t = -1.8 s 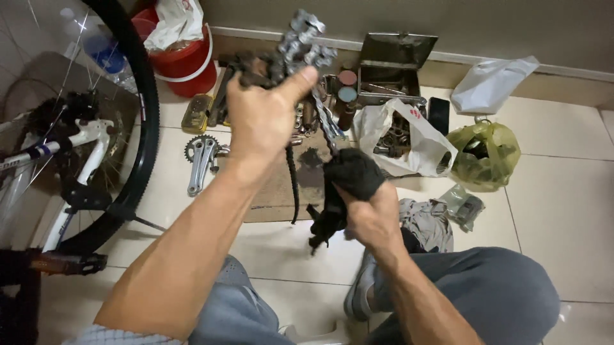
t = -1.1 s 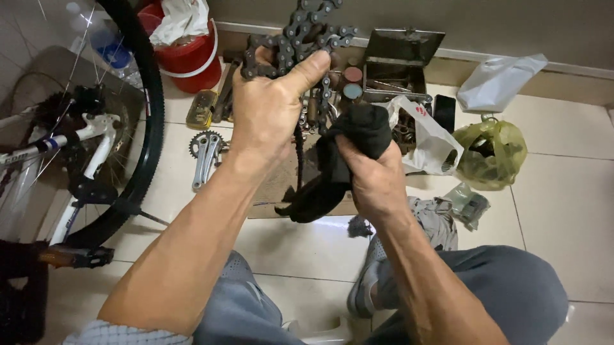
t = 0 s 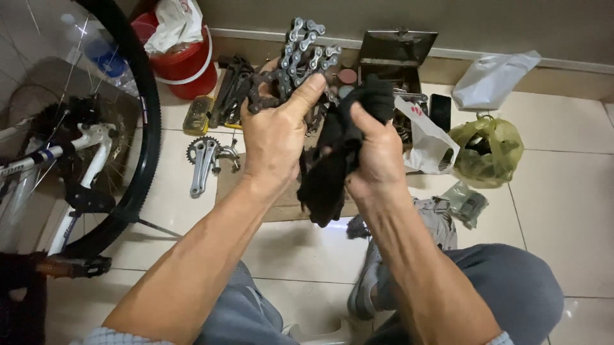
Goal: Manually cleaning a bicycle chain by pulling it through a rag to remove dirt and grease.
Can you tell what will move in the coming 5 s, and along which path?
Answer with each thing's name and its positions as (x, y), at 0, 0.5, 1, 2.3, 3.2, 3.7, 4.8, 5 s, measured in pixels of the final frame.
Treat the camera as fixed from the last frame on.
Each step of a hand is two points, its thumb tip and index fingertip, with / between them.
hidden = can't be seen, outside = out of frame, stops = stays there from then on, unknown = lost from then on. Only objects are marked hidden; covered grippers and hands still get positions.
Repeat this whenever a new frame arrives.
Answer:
metal bicycle chain: (299, 69) (299, 77) (305, 77) (290, 74) (287, 77) (289, 77) (310, 89) (308, 86)
black rag: (342, 139) (348, 130) (346, 130) (359, 151) (344, 155) (350, 145) stops
left hand: (319, 77)/(303, 62) (319, 93)/(309, 72) (327, 83)/(319, 76) (313, 78)/(317, 93) (309, 78)/(310, 90) (310, 80)/(304, 82) (336, 93)/(330, 108) (331, 87)/(323, 107)
right hand: (349, 102)/(348, 107) (341, 104)/(342, 116) (343, 104)/(338, 88) (367, 132)/(370, 125) (341, 127)/(340, 104) (343, 125)/(340, 112) (348, 113)/(348, 110) (348, 120)/(352, 107)

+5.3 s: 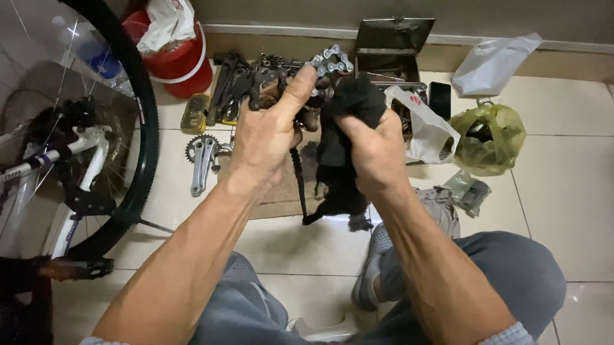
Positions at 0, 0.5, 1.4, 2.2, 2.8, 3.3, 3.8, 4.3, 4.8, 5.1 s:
metal bicycle chain: (312, 81) (313, 84) (314, 80) (333, 102) (316, 106) (312, 111) (313, 112) (314, 118) (320, 125) (283, 184)
black rag: (343, 139) (346, 144) (338, 152) (366, 148) (327, 175) (338, 156) (333, 149) (336, 155) (354, 144) (339, 160)
left hand: (309, 67)/(311, 116) (324, 84)/(315, 101) (326, 75)/(320, 99) (314, 106)/(318, 108) (301, 92)/(315, 102) (301, 100)/(318, 109) (307, 102)/(320, 112) (305, 119)/(308, 112) (316, 142)/(319, 129) (309, 128)/(313, 123)
right hand: (333, 110)/(330, 115) (337, 108)/(337, 111) (329, 112)/(321, 97) (369, 120)/(371, 102) (312, 166)/(301, 150) (329, 141)/(329, 115) (323, 128)/(324, 110) (336, 128)/(332, 112) (359, 109)/(359, 101) (337, 144)/(328, 125)

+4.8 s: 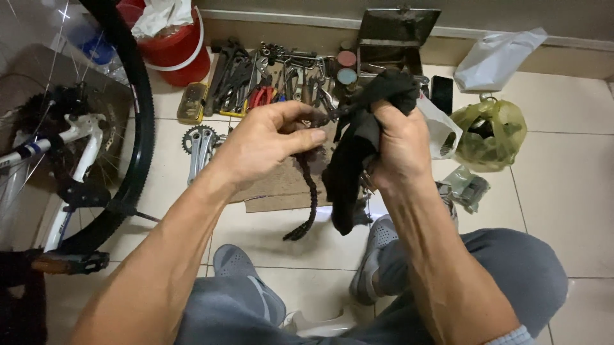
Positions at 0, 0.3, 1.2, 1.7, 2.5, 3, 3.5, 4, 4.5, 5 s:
metal bicycle chain: (328, 117) (288, 178) (290, 203) (290, 205) (318, 180) (294, 204) (291, 204) (300, 195) (291, 194) (294, 200)
black rag: (363, 137) (347, 154) (359, 138) (359, 150) (366, 145) (367, 142) (360, 153) (372, 135) (362, 157) (362, 148)
left hand: (325, 135)/(326, 121) (318, 120)/(321, 115) (335, 127)/(342, 115) (338, 128)/(347, 112) (336, 133)/(345, 136) (345, 107)/(351, 122) (343, 112)/(354, 121) (345, 151)/(346, 132) (335, 119)/(347, 124) (347, 124)/(352, 129)
right hand: (369, 101)/(369, 93) (345, 137)/(336, 117) (357, 116)/(342, 105) (360, 113)/(346, 104) (378, 121)/(372, 103) (369, 135)/(359, 119) (369, 124)/(358, 111) (377, 121)/(369, 109) (362, 130)/(348, 119) (370, 129)/(363, 113)

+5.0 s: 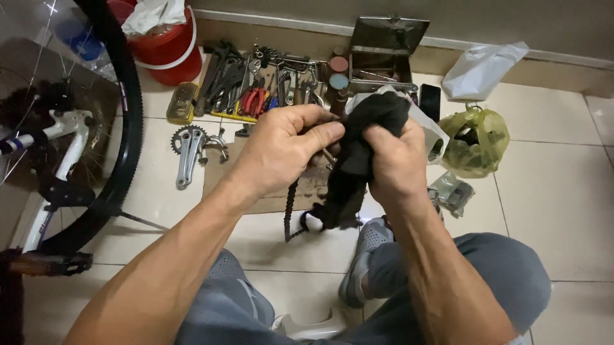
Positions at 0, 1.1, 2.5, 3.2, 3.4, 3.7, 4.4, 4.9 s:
metal bicycle chain: (290, 201) (298, 196) (292, 206) (292, 202) (297, 201) (303, 197) (292, 194) (291, 210)
black rag: (357, 151) (357, 159) (357, 160) (352, 162) (356, 159) (362, 158) (361, 164) (357, 172)
left hand: (344, 127)/(349, 132) (343, 124)/(341, 127) (347, 115)/(349, 124) (343, 117)/(345, 121) (344, 118)/(346, 121) (350, 128)/(338, 121) (339, 130)/(343, 132) (343, 123)/(348, 126)
right hand: (365, 133)/(359, 118) (353, 139)/(354, 126) (373, 144)/(375, 120) (356, 144)/(359, 124) (352, 138)/(356, 127) (355, 137)/(359, 127) (356, 149)/(348, 144) (364, 145)/(362, 142)

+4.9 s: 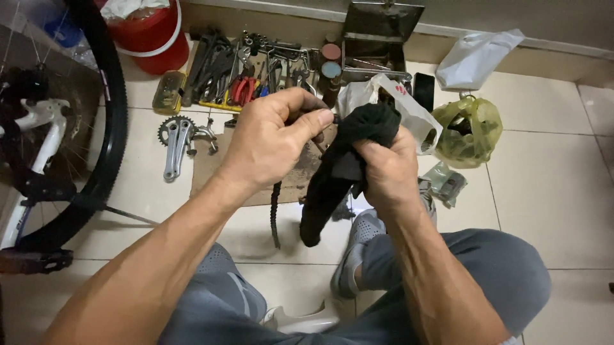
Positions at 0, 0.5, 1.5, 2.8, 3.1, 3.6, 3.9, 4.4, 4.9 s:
metal bicycle chain: (274, 203) (279, 198) (287, 192) (288, 197) (286, 197) (298, 182) (279, 197) (267, 207) (276, 208)
black rag: (343, 163) (345, 158) (348, 157) (352, 154) (351, 161) (352, 158) (363, 151) (360, 154) (356, 151)
left hand: (327, 111)/(333, 114) (327, 113)/(332, 116) (324, 108)/(326, 111) (335, 108)/(341, 101) (338, 119)/(339, 110) (334, 126)/(334, 117) (342, 121)/(342, 118) (336, 120)/(346, 117) (334, 122)/(344, 118)
right hand: (351, 134)/(349, 131) (339, 143)/(340, 132) (349, 144)/(353, 119) (353, 142)/(349, 121) (356, 138)/(349, 126) (355, 149)/(345, 109) (365, 141)/(358, 113) (359, 137)/(354, 123) (357, 143)/(351, 127)

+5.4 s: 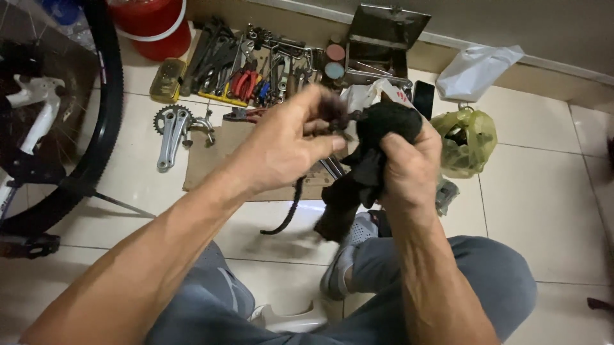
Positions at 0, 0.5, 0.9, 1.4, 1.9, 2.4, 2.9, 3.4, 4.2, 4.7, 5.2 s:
metal bicycle chain: (296, 199) (287, 178) (248, 213) (268, 204) (271, 202) (280, 205) (273, 211) (282, 199) (329, 125) (328, 109) (330, 100)
black rag: (369, 155) (347, 154) (355, 168) (352, 157) (346, 153) (349, 163) (343, 165) (349, 160) (352, 168) (359, 168) (366, 164)
left hand: (340, 141)/(346, 115) (338, 112)/(334, 106) (347, 116)/(342, 112) (352, 112)/(350, 109) (335, 96)/(338, 101) (341, 104)/(342, 106) (341, 111)/(342, 112) (351, 127)/(348, 104) (349, 156)/(347, 123) (317, 101)/(321, 110) (312, 85)/(320, 98)
right hand: (374, 142)/(374, 125) (351, 142)/(341, 115) (369, 138)/(362, 131) (368, 146)/(372, 107) (351, 154)/(352, 123) (356, 131)/(368, 114) (356, 145)/(357, 110) (354, 134)/(366, 109) (366, 146)/(366, 112) (378, 135)/(379, 107) (406, 130)/(407, 106)

